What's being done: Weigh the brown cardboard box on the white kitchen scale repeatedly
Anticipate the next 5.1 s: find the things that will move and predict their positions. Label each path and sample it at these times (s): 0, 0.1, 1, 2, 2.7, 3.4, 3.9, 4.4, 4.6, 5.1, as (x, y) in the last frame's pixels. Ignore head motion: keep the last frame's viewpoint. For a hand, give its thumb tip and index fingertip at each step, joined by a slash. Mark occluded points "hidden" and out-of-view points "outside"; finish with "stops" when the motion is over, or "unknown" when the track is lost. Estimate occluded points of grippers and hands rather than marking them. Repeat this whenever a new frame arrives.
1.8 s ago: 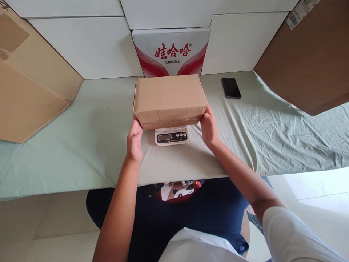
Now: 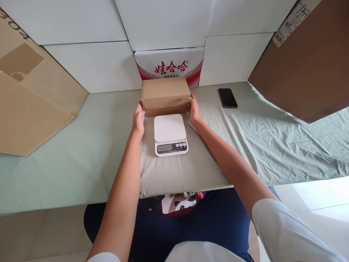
small brown cardboard box: (165, 95) (165, 96) (169, 109) (168, 114) (169, 113) (167, 93) (166, 95) (166, 95) (168, 90) (169, 109)
left hand: (146, 111)/(145, 99) (148, 110)/(150, 101) (146, 147)/(141, 123) (133, 147)/(122, 125) (144, 147)/(138, 125) (151, 110)/(151, 100) (118, 111)/(113, 103) (141, 106)/(146, 100) (143, 106)/(147, 97) (137, 142)/(141, 123)

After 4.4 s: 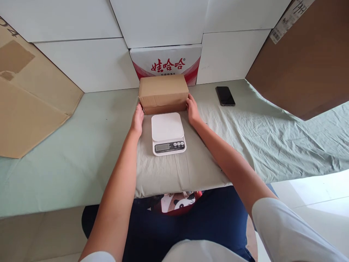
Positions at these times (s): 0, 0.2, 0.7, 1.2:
small brown cardboard box: (163, 93) (165, 88) (166, 108) (166, 110)
left hand: (138, 104)/(143, 99) (140, 104)/(144, 95) (134, 141)/(138, 122) (133, 143)/(138, 124)
right hand: (187, 98)/(182, 92) (189, 96)/(185, 89) (192, 127)/(190, 112) (190, 129)/(192, 111)

